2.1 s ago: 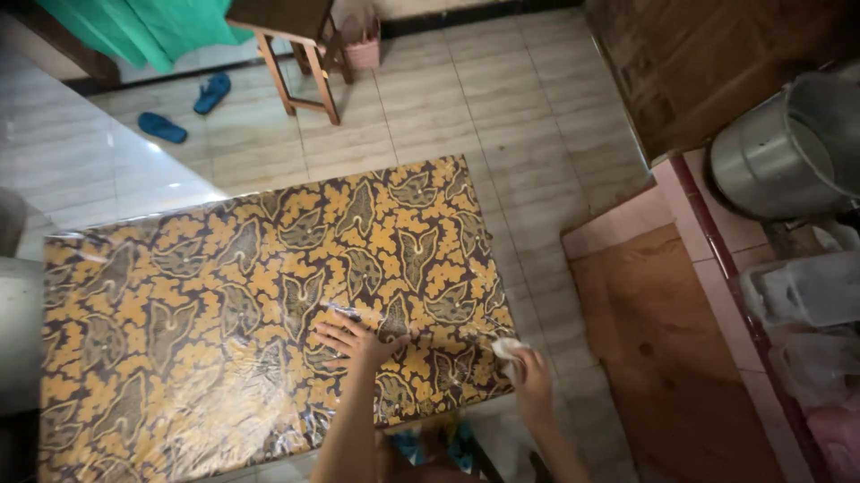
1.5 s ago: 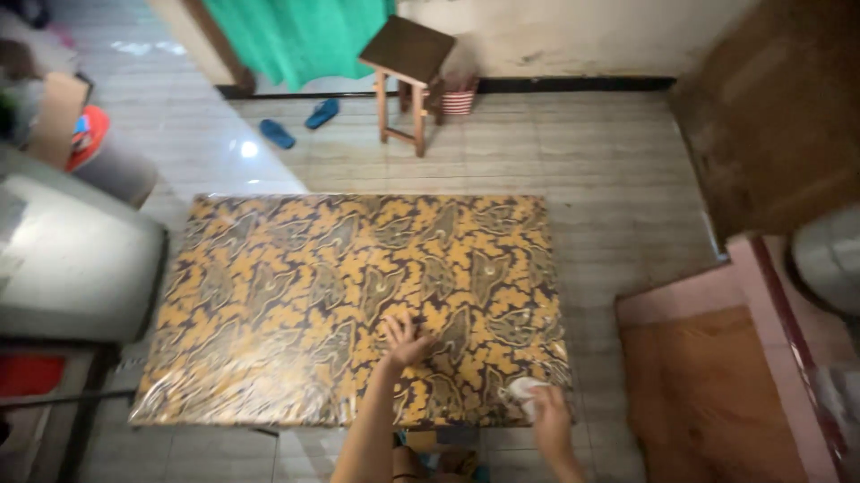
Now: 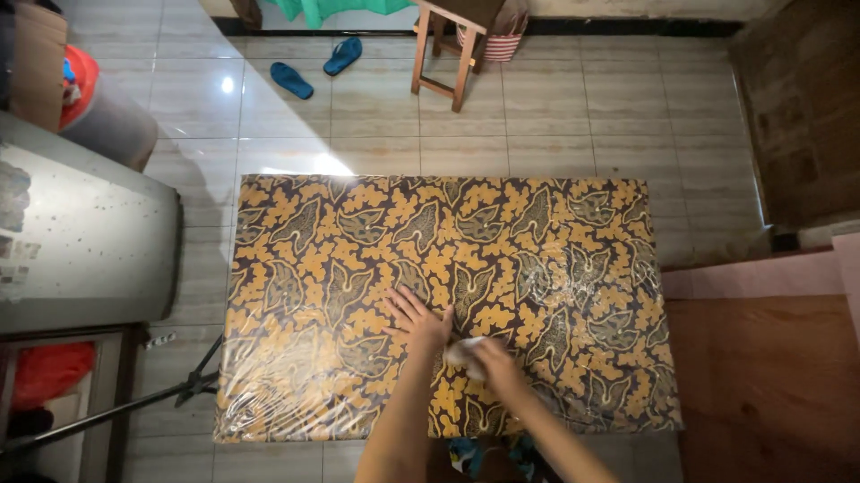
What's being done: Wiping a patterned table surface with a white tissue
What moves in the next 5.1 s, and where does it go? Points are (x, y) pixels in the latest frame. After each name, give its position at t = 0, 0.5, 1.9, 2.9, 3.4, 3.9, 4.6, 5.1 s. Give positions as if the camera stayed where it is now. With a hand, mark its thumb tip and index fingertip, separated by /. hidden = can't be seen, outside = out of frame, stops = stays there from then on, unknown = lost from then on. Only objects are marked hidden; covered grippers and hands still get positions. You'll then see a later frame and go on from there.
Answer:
white tissue: (465, 354) (551, 269) (452, 287) (463, 263) (472, 218) (488, 209) (420, 259) (616, 201)
left hand: (451, 303)/(401, 288) (467, 335)/(403, 288) (470, 336)/(401, 291) (476, 334)/(401, 290) (474, 330)/(402, 287) (474, 331)/(402, 289) (470, 335)/(401, 290) (467, 332)/(397, 286)
right hand: (474, 356)/(465, 350) (548, 281)/(552, 274) (461, 296)/(454, 292) (474, 258)/(467, 265) (473, 224)/(466, 216) (492, 215)/(482, 204) (434, 264)/(418, 261) (610, 209)/(610, 197)

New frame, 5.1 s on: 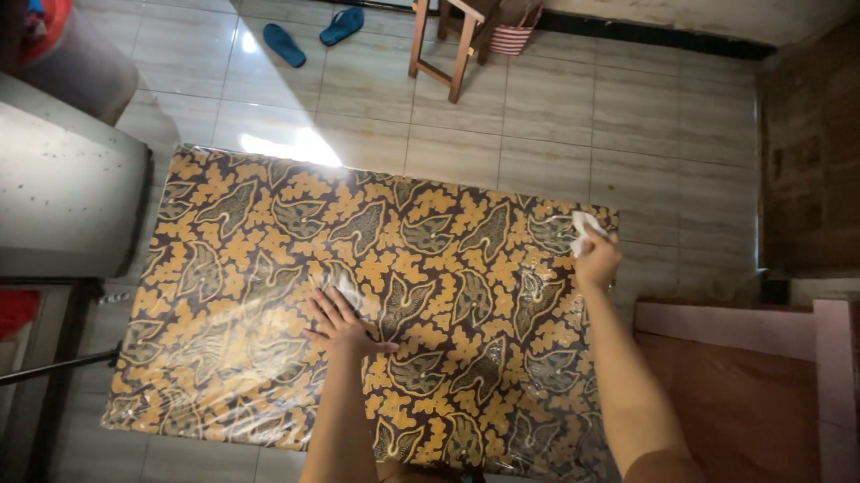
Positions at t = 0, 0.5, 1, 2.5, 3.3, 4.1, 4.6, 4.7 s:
white tissue: (586, 229) (430, 303) (541, 199) (363, 274) (273, 306) (229, 262) (337, 236) (354, 213)
left hand: (399, 350)/(330, 290) (400, 350)/(333, 293) (400, 354)/(332, 296) (221, 323)/(192, 304) stops
right hand: (578, 237)/(579, 224) (440, 305)/(424, 303) (534, 218)/(541, 201) (367, 285)/(369, 280) (276, 307)/(280, 311) (238, 277)/(229, 262) (341, 244)/(335, 235) (356, 222)/(354, 211)

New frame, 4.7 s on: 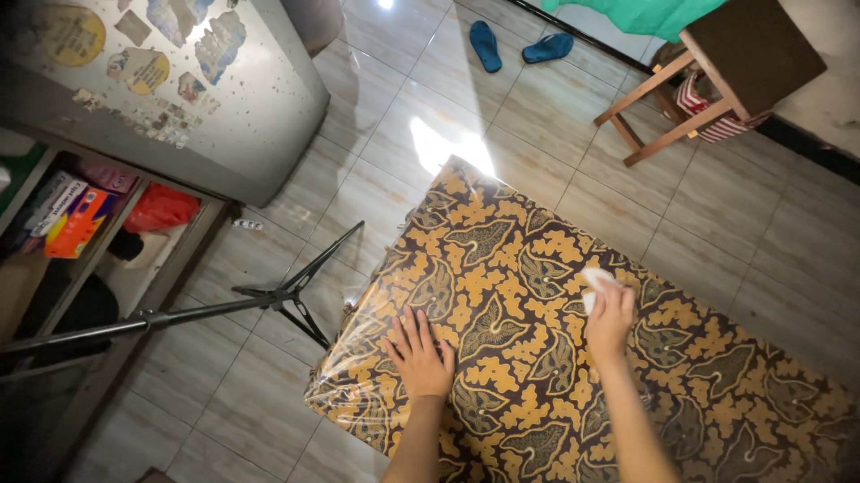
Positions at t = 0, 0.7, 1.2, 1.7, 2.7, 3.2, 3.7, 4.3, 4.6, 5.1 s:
white tissue: (598, 283) (467, 303) (546, 231) (452, 269) (468, 207) (401, 224) (523, 215) (554, 360) (680, 427) outside
left hand: (443, 339)/(420, 310) (443, 341)/(419, 311) (442, 340)/(419, 309) (443, 341)/(418, 311) (444, 340)/(420, 308) (444, 340)/(420, 310) (443, 339)/(420, 309) (442, 342)/(421, 311) (435, 346)/(415, 312) (498, 475)/(486, 432)
right hand: (598, 293)/(599, 281) (473, 308)/(468, 301) (544, 244)/(549, 232) (464, 272)/(451, 269) (473, 218)/(471, 219) (399, 233)/(400, 233) (521, 229)/(521, 218) (565, 370)/(564, 369) (670, 434)/(679, 427) outside

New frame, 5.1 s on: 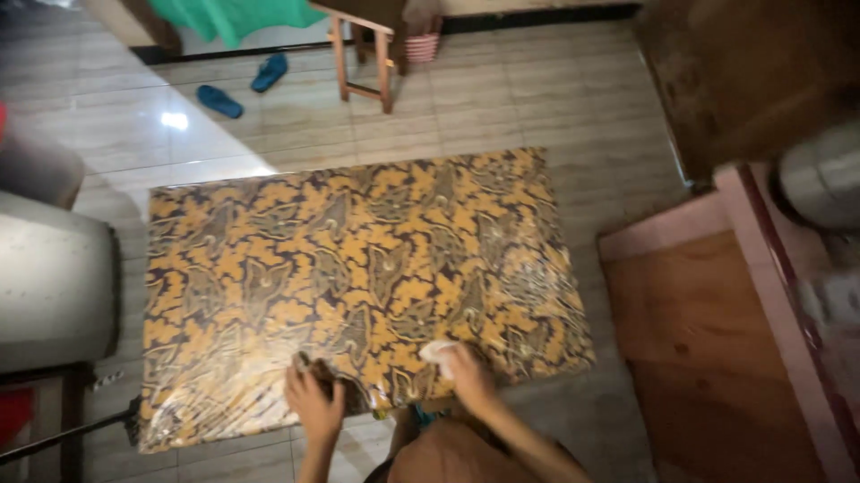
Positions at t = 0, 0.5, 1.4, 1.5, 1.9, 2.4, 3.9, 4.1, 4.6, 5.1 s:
white tissue: (437, 353) (541, 334) (478, 365) (476, 369) (526, 356) (438, 379) (353, 382) (368, 379) (310, 406) (447, 379)
left hand: (338, 380)/(307, 357) (380, 428)/(362, 400) (390, 435)/(364, 396) (391, 438)/(365, 396) (391, 439)/(363, 397) (384, 445)/(365, 402) (308, 468)/(293, 415) stops
right hand: (451, 364)/(439, 351) (547, 350)/(541, 334) (487, 381)/(479, 366) (490, 388)/(476, 371) (528, 358)/(529, 351) (447, 406)/(423, 391) (338, 432)/(337, 382) (359, 431)/(352, 381) (316, 458)/(292, 409) (435, 426)/(433, 375)

